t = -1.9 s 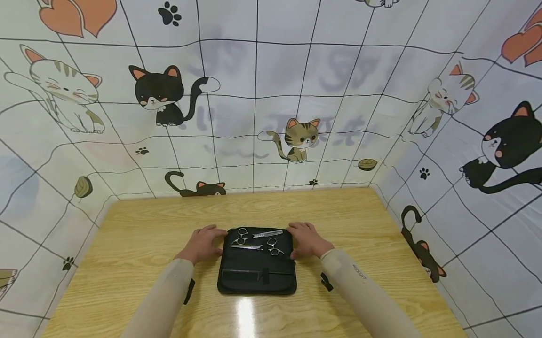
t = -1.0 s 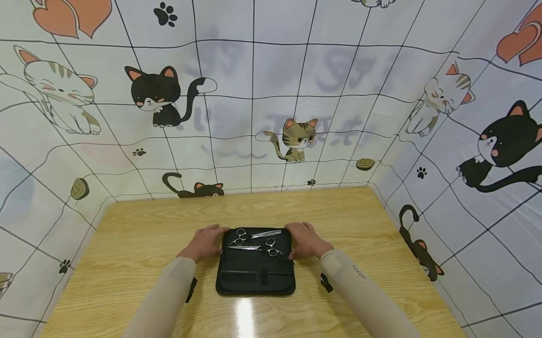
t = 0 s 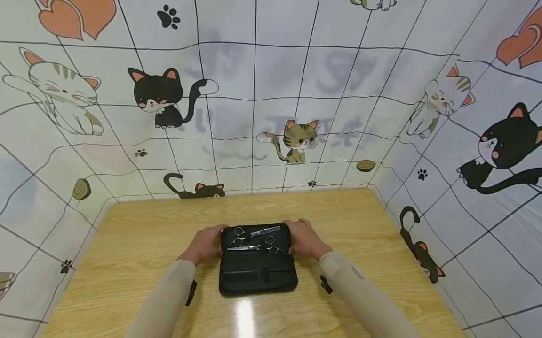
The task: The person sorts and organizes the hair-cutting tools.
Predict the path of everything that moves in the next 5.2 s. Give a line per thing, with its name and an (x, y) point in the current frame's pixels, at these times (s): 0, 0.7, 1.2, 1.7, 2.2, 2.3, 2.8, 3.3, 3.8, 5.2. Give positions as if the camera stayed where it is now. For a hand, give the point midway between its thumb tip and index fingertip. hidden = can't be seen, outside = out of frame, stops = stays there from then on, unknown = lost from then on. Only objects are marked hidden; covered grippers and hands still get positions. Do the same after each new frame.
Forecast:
black zippered scissors case: (257, 259) (257, 256) (257, 257) (258, 259) (258, 261) (257, 262) (258, 266) (258, 270) stops
left hand: (229, 241) (226, 237) (225, 238) (226, 239) (226, 242) (226, 243) (229, 248) (231, 255) (236, 267) (262, 276)
right hand: (288, 237) (289, 233) (291, 233) (292, 234) (296, 241) (298, 242) (296, 246) (292, 247) (291, 257) (298, 256)

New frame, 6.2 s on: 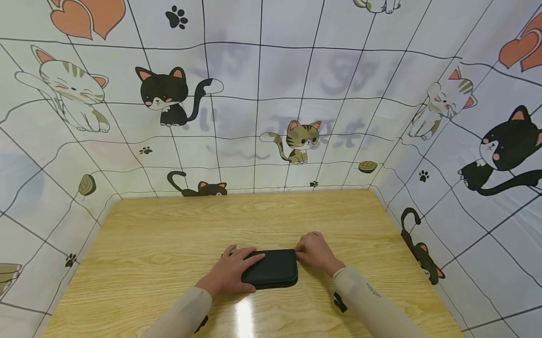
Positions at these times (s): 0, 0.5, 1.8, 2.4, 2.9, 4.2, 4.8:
black zippered scissors case: (260, 269) (260, 269) (259, 268) (259, 269) (259, 267) (260, 250) (260, 250)
left hand: (264, 273) (263, 272) (263, 272) (263, 272) (264, 269) (262, 253) (262, 253)

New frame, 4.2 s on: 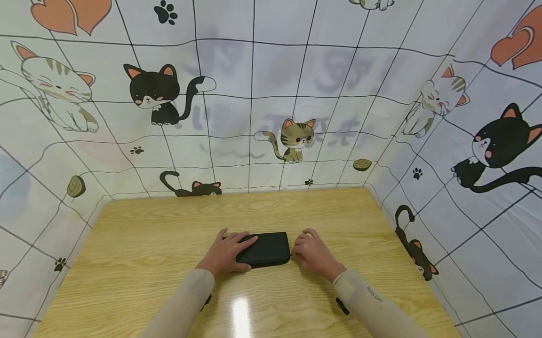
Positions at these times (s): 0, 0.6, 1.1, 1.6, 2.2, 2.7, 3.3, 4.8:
right hand: (296, 256) (293, 262) (288, 266) (284, 266) (278, 267) (269, 268) (271, 259) (274, 238)

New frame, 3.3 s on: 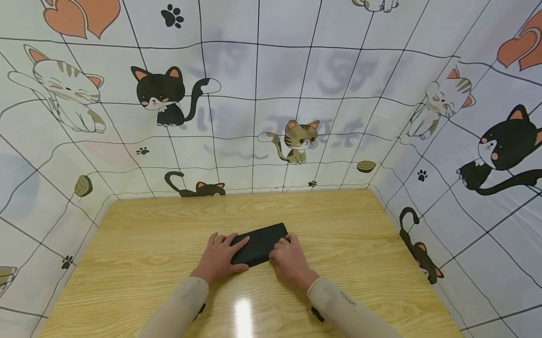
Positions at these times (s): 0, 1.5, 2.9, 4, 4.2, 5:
right hand: (274, 259) (277, 239) (282, 244) (287, 264) (285, 268) (278, 281)

